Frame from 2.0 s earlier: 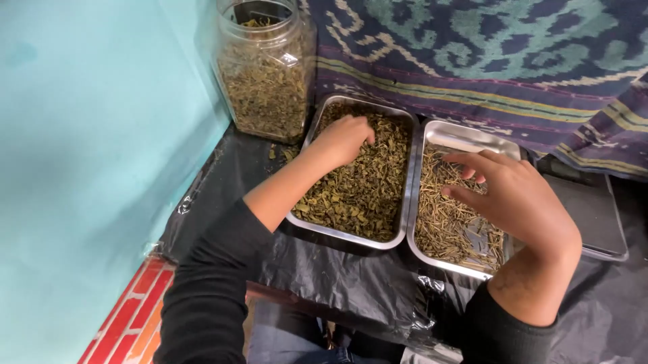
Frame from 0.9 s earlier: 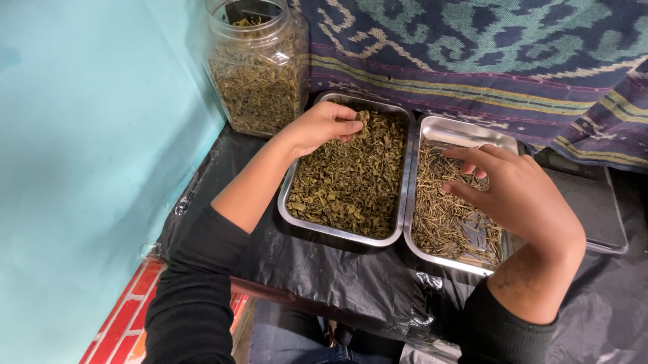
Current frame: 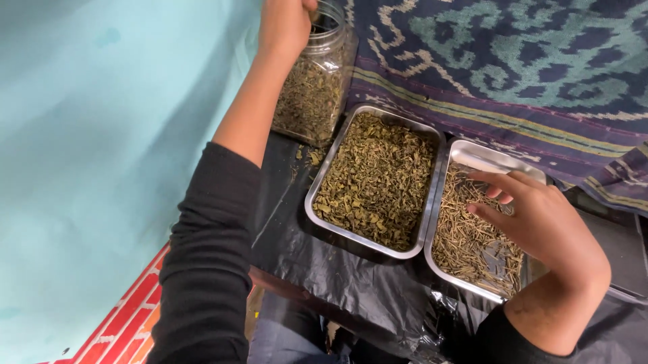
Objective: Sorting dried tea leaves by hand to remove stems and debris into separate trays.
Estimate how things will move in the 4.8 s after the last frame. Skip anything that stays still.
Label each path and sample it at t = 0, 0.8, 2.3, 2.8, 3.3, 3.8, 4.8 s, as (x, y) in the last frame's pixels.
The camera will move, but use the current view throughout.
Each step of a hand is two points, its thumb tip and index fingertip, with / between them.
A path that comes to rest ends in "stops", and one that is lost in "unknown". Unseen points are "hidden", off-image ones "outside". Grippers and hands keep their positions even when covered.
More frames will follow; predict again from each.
left hand: (303, 8)/(311, 7) (366, 162)/(391, 148) (389, 204)/(388, 205) (417, 198)/(409, 194) (386, 189)/(394, 188) (358, 193)/(357, 194) (396, 188)/(389, 188)
right hand: (473, 212)/(470, 177) (472, 210)/(473, 175) (468, 212)/(471, 179) (433, 206)/(438, 188) (498, 204)/(478, 193) (506, 207)/(501, 177) (455, 205)/(458, 181)

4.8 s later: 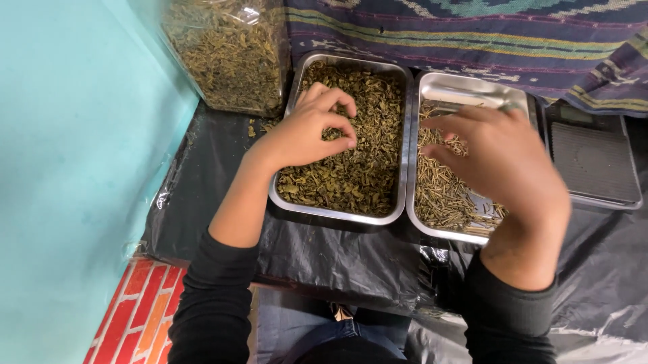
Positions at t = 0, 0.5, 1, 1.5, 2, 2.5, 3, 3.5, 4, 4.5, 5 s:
left hand: (357, 145)/(350, 146) (372, 155)/(376, 146) (359, 163)/(355, 158) (347, 133)/(358, 130) (335, 138)/(380, 122) (356, 140)/(368, 133) (380, 136)/(388, 128) (347, 144)/(371, 132) (343, 146)/(342, 131) (346, 125)/(350, 119) (332, 126)/(341, 120)
right hand: (423, 153)/(423, 124) (443, 145)/(437, 147) (475, 139)/(481, 109) (467, 138)/(479, 103) (465, 139)/(476, 106) (462, 139)/(470, 108) (425, 141)/(423, 121) (422, 139)/(420, 127) (429, 139)/(427, 124) (430, 139)/(431, 122) (431, 141)/(433, 121)

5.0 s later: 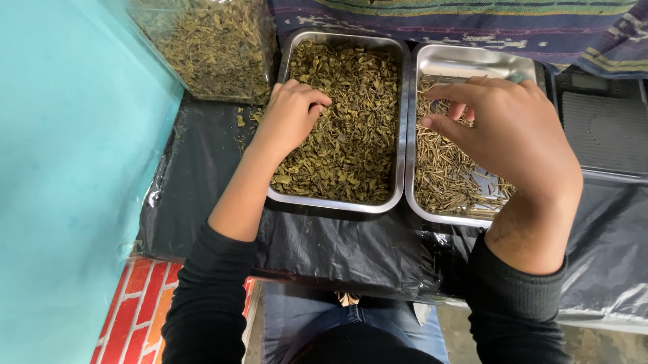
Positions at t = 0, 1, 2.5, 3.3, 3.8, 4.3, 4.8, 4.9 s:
left hand: (323, 110)/(332, 103) (344, 121)/(340, 122) (333, 131)/(331, 128) (341, 142)/(336, 134) (341, 119)/(345, 119) outside outside outside
right hand: (427, 121)/(428, 99) (428, 125)/(426, 98) (475, 122)/(482, 87) (463, 123)/(471, 90) (465, 122)/(471, 89) (458, 130)/(462, 93) (454, 128)/(455, 92) (457, 127)/(456, 91)

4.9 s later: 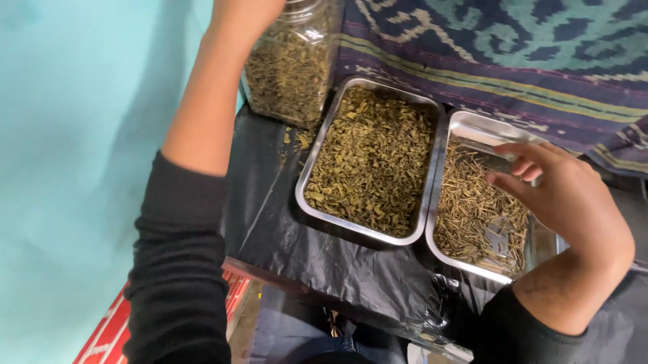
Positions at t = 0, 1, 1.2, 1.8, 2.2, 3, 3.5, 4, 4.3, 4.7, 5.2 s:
thin tea stem: hidden hidden hidden hidden (355, 170) (394, 182) hidden hidden hidden hidden hidden
thin tea stem: hidden hidden hidden hidden hidden hidden hidden (370, 172) (381, 180) (385, 177) hidden
left hand: (319, 21)/(335, 24) (388, 135)/(411, 123) (364, 149)/(373, 151) (340, 183)/(339, 178) (352, 171)/(351, 170) (394, 189)/(391, 186) (350, 178)/(345, 178) (371, 173)/(370, 172) (386, 188)/(385, 187) (387, 182)/(382, 186) (346, 176)/(350, 177)
right hand: (491, 182)/(494, 153) (490, 186)/(494, 159) (492, 185)/(496, 158) (487, 187)/(489, 159) (485, 187)/(488, 160) (400, 185)/(400, 180) (419, 179)/(418, 168) (416, 180)/(416, 165) (388, 188)/(386, 174) (385, 183)/(389, 173) (481, 181)/(478, 169)

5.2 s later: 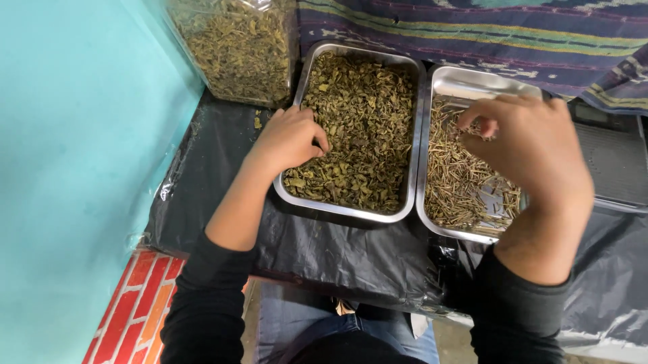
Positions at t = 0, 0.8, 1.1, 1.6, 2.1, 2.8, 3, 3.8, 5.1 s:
thin tea stem: hidden hidden (365, 154) (372, 162) (475, 133) hidden hidden hidden hidden
left hand: (322, 153)/(327, 154) (346, 151)/(345, 155) (361, 154)/(359, 156) (374, 155)/(366, 161) (309, 136)/(313, 138) (328, 149)/(324, 151) (337, 146)/(335, 147) (353, 160)/(358, 159) (337, 128)/(355, 131)
right hand: (464, 140)/(460, 128) (445, 143)/(443, 118) (388, 163)/(386, 145) (375, 165)/(377, 155) (486, 138)/(475, 135) (503, 138)/(497, 112) (495, 138)/(489, 112) (405, 153)/(408, 148) (481, 138)/(492, 119)

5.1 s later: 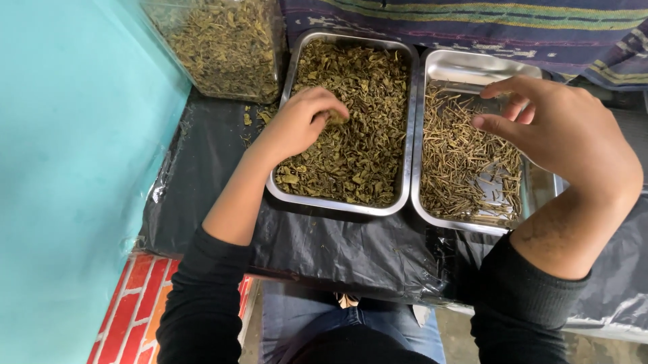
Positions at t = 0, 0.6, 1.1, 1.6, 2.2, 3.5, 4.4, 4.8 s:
left hand: (327, 120)/(345, 122) (338, 160)/(341, 154) (340, 158)/(332, 155) (361, 148)/(375, 141) (354, 137)/(353, 133) (342, 143)/(334, 143) (342, 141)/(350, 136) (320, 129)/(330, 126)
right hand: (475, 123)/(487, 103) (473, 126)/(483, 101) (475, 127)/(484, 102) (452, 134)/(453, 114) (389, 143)/(393, 142) (398, 149)/(407, 142) (370, 148)/(371, 150) (390, 147)/(371, 130)

